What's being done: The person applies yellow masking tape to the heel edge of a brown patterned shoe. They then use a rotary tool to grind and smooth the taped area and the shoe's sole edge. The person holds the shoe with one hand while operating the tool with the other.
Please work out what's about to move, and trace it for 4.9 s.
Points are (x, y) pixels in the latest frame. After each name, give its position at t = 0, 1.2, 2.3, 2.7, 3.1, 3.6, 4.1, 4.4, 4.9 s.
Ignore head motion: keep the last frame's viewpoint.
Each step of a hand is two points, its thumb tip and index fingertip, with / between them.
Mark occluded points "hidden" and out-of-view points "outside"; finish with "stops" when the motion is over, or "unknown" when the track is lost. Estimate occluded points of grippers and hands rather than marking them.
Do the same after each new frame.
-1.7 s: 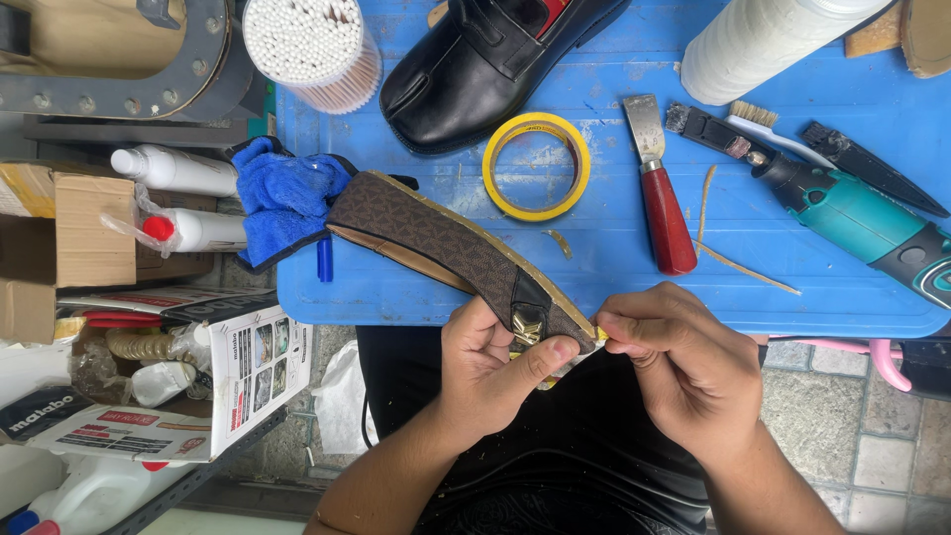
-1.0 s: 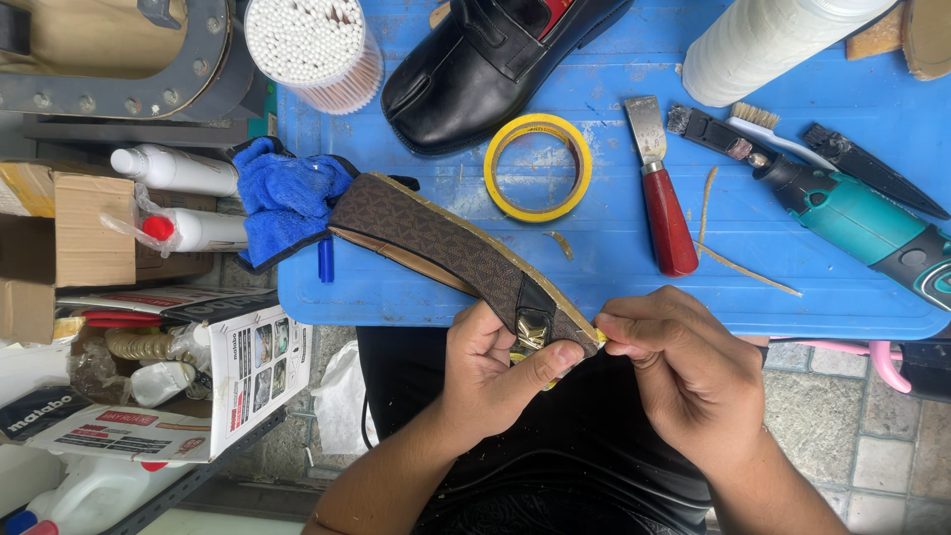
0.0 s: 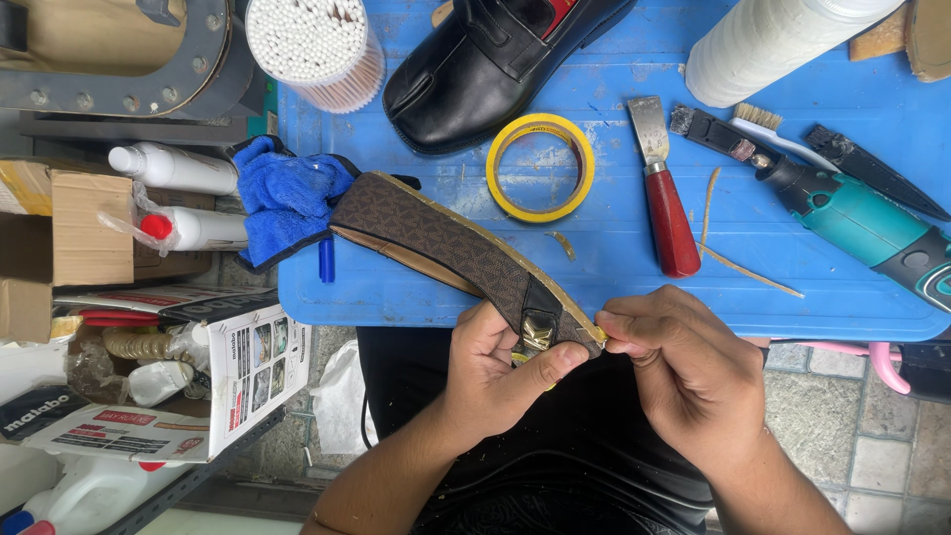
right hand: (620, 322)/(613, 332) (619, 321)/(612, 322) (617, 319)/(610, 322) (615, 316)/(608, 313) (613, 317)/(608, 314) (618, 314)/(612, 316) (613, 313)/(606, 310) stops

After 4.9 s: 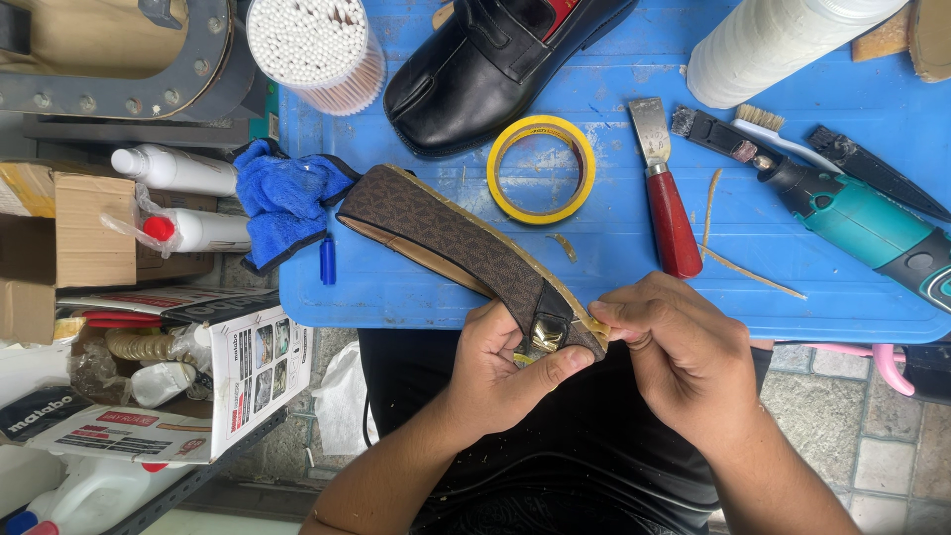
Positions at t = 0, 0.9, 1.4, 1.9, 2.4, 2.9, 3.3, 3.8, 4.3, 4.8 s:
strip of yellow masking tape: (599, 328) (601, 337) (603, 340) (604, 341) (605, 343) (606, 344) (607, 344) (608, 339) (597, 301) (586, 242)
left hand: (581, 355)/(575, 329) (561, 336)/(566, 326) (562, 337)/(570, 329) (563, 340)/(571, 332) (567, 344)/(571, 337) (570, 346)/(574, 338) (571, 347)/(575, 336) (574, 345)/(578, 334) (574, 353)/(579, 337) (569, 329)/(580, 330)
right hand: (610, 315)/(602, 316) (614, 329)/(607, 326) (613, 316)/(603, 319) (609, 316)/(599, 319) (606, 316)/(599, 322) (603, 318)/(597, 319) (599, 318)/(591, 315) (601, 312)/(596, 311) (608, 310)/(597, 288) (614, 351)/(610, 328)

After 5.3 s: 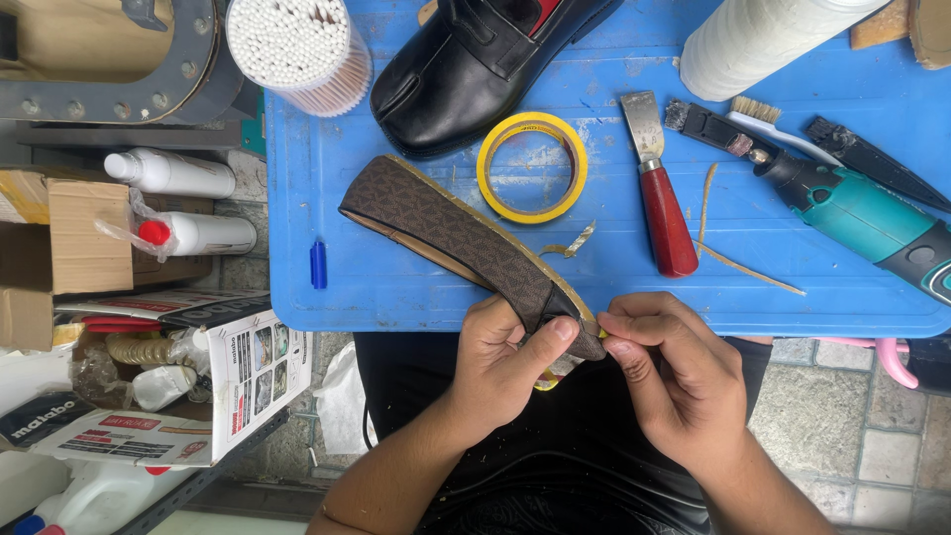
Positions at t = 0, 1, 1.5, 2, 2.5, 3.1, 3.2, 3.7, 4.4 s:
right hand: (608, 338)/(609, 324) (614, 338)/(617, 321) (604, 335)/(613, 332) (607, 340)/(612, 336) (609, 328)/(615, 324) (609, 322)/(607, 322) (612, 320)/(607, 320) (611, 312)/(604, 312) (611, 311)/(598, 309)

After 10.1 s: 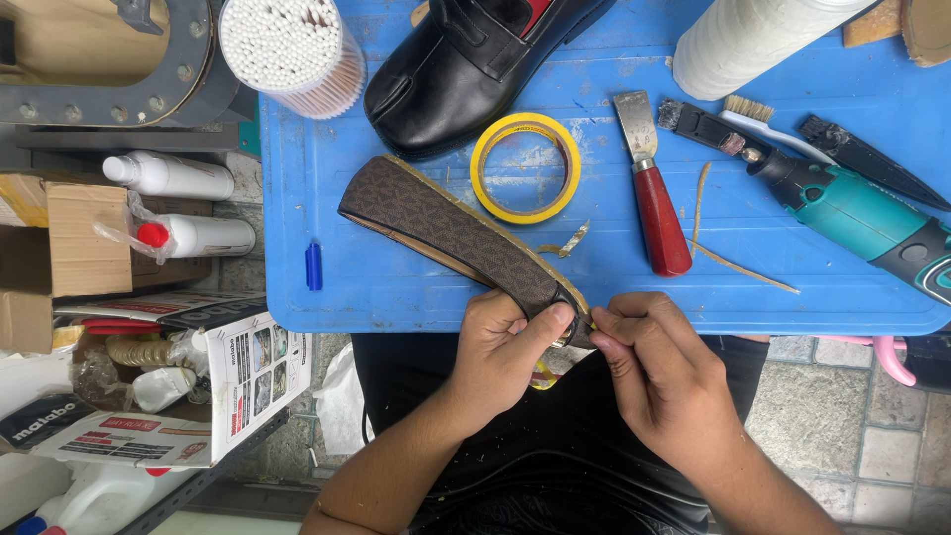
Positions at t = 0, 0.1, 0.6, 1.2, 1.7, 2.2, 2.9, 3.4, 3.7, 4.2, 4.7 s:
strip of yellow masking tape: (590, 322) (590, 322) (591, 317) (590, 312) (587, 305) (582, 301) (582, 294) (586, 299) stops
left hand: (562, 310)/(562, 335) (561, 313)/(568, 330) (565, 313)/(566, 333) (564, 314)/(557, 342) (564, 315)/(558, 340) (566, 315)/(571, 329) (564, 316)/(566, 335) (561, 308)/(571, 311) stops
right hand: (594, 335)/(602, 320) (595, 332)/(603, 323) (601, 319)/(603, 320) (598, 315)/(592, 308) (599, 308)/(596, 304) (602, 305)/(595, 300) (600, 302)/(590, 294) (598, 302)/(596, 297) stops

